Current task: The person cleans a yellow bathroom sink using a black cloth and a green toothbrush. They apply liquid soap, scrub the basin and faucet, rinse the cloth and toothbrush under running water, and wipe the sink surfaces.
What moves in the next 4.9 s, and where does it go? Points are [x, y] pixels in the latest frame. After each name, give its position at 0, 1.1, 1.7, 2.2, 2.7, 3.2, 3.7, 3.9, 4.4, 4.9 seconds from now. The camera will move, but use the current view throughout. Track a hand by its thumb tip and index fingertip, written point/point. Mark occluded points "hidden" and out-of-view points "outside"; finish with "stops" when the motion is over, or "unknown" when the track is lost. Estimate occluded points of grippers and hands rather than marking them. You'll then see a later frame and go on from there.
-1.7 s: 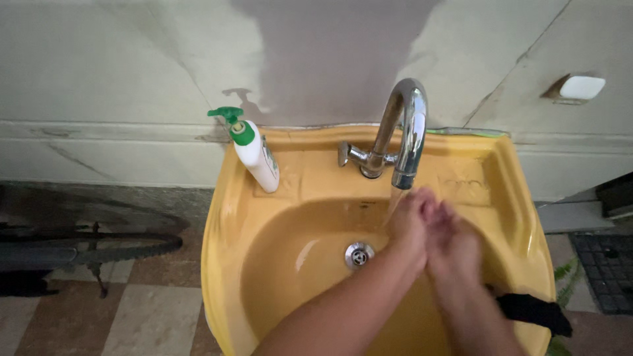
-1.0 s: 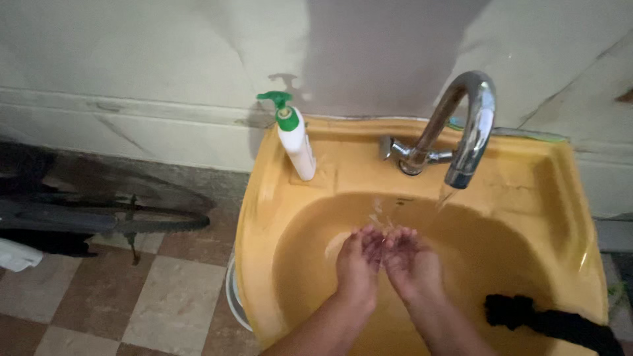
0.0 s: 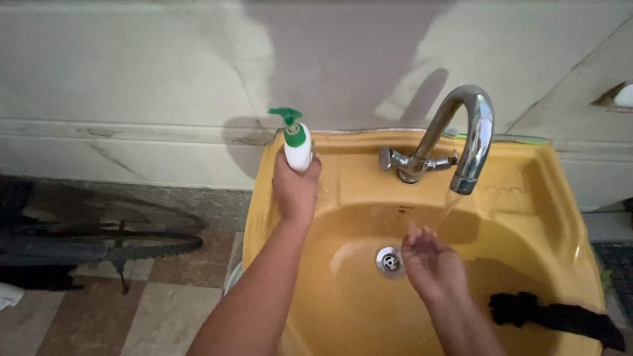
white soap bottle with green pump: [298, 148] [371, 252] [476, 302] [506, 297] [541, 195] [524, 167] stops
left hand: [319, 161]/[290, 146] [385, 267]/[366, 236] [346, 234]/[334, 205] [396, 216]/[385, 191] [390, 212]/[374, 185] [357, 191]/[326, 167] [349, 189]/[344, 154] [361, 172]/[368, 140] [332, 172]/[306, 143] [341, 168]/[330, 135]
right hand: [433, 232]/[426, 230] [422, 202]/[404, 194] [472, 309]/[481, 292] [507, 308]/[510, 289] [532, 202]/[566, 191] [499, 204]/[540, 202] [407, 191]/[399, 185] [407, 122]/[394, 114] [444, 226]/[439, 223] [430, 171]/[415, 162]

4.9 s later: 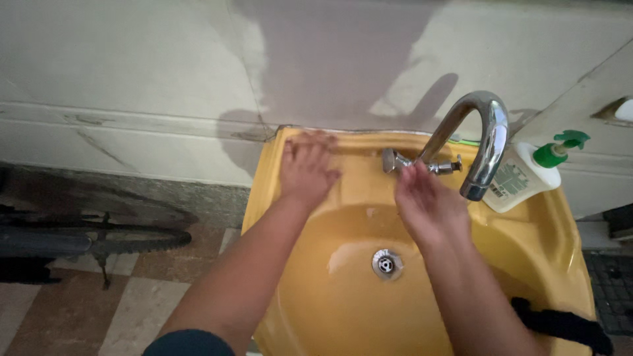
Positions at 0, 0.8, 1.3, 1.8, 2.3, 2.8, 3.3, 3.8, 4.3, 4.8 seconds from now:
left hand: [342, 169]/[332, 135] [332, 159]/[306, 130] [362, 158]/[338, 129] [367, 180]/[370, 144] [367, 181]/[348, 143] [351, 202]/[326, 174] [368, 178]/[337, 157] [358, 181]/[335, 155] [363, 175]/[331, 152] [372, 189]/[350, 162]
right hand: [432, 176]/[417, 166] [418, 172]/[406, 169] [394, 137]/[382, 131] [435, 214]/[431, 212] [407, 136]/[387, 130] [444, 211]/[440, 208] [415, 180]/[398, 175] [443, 235]/[436, 233] [428, 191]/[448, 170] [431, 231]/[441, 208]

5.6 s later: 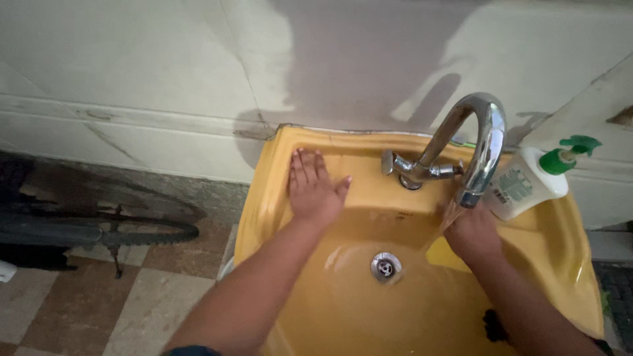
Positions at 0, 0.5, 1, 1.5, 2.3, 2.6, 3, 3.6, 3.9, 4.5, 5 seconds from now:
left hand: [348, 177]/[314, 150] [385, 227]/[380, 195] [359, 208]/[341, 176] [312, 175]/[311, 148] [296, 157]/[285, 124] [295, 159]/[277, 131] [281, 206]/[272, 175] [275, 214]/[261, 182] [274, 238]/[254, 200] [295, 156]/[285, 126] [282, 166]/[267, 136]
right hand: [445, 215]/[456, 186] [411, 248]/[416, 209] [407, 233]/[419, 205] [408, 242]/[401, 245] [362, 157]/[350, 157] [354, 146]/[339, 143] [446, 222]/[442, 219] [453, 232]/[437, 220] [438, 237]/[422, 229] [403, 188]/[394, 186] [376, 168]/[366, 162]

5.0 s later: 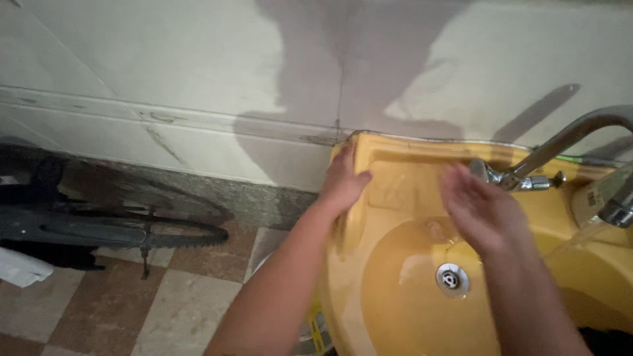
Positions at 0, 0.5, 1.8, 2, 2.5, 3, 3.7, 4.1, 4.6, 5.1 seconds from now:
black cloth: [605, 342] [605, 342] [605, 342] [605, 342] [605, 342] [605, 342] [605, 342] [605, 342] [605, 342] outside
left hand: [367, 176]/[349, 144] [370, 189]/[382, 181] [404, 244]/[398, 208] [419, 221]/[404, 183] [387, 307]/[383, 268] [371, 309]/[385, 279] [378, 286]/[389, 247] outside/[410, 345] [412, 339]/[407, 318] outside
right hand: [475, 181]/[457, 173] [540, 230]/[539, 227] [519, 214]/[511, 212] [469, 199]/[446, 197] [558, 243]/[555, 237] [566, 220]/[562, 218] [581, 223]/[577, 218] [497, 238]/[496, 247] [480, 275]/[452, 274] [609, 313]/[610, 290]

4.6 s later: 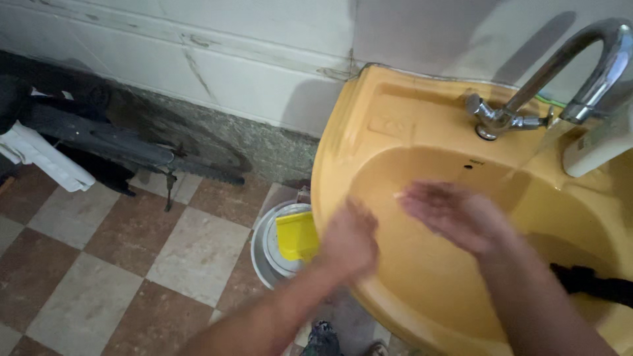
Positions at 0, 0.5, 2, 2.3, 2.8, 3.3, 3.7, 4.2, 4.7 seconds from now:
black cloth: [593, 284] [580, 290] [347, 214] [376, 285] [352, 205] [354, 217] [379, 277] [442, 304] [397, 303]
left hand: [374, 240]/[373, 224] [504, 272]/[501, 269] [341, 220]/[343, 193] [380, 301]/[384, 284] [354, 201]/[355, 196] [358, 223]/[358, 216] [390, 303]/[387, 291] [450, 306]/[436, 295] [405, 315]/[394, 304]
right hand: [440, 182]/[418, 185] [558, 235]/[565, 219] [493, 211]/[476, 208] [513, 163]/[494, 160] [507, 149]/[501, 145] [447, 177]/[433, 175] [527, 152]/[521, 152] [505, 175]/[492, 171] [513, 159]/[503, 155]

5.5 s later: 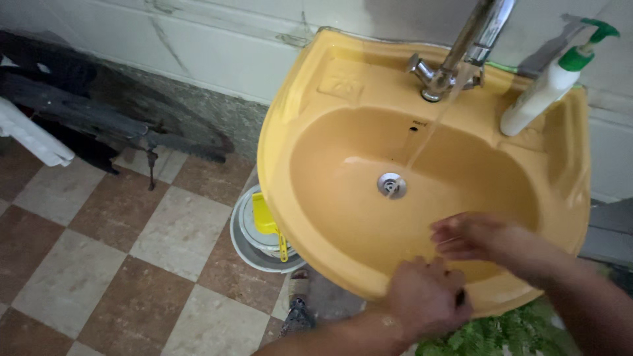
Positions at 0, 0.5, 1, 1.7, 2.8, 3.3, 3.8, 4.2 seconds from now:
black cloth: [458, 296] [382, 273] [558, 232] [572, 210] [587, 155] [602, 129] [556, 240] [593, 141]
left hand: [458, 297]/[445, 285] [389, 313]/[406, 273] [592, 267]/[580, 225] [388, 192]/[394, 189] [414, 139]/[420, 140] [543, 137]/[556, 147] [390, 154]/[402, 159] [415, 137]/[426, 141]
right hand: [453, 221]/[438, 232] [613, 278]/[582, 276] outside [543, 212]/[565, 189] [560, 157]/[600, 132] [575, 147]/[595, 117] [533, 244]/[547, 218] [570, 148]/[603, 124]

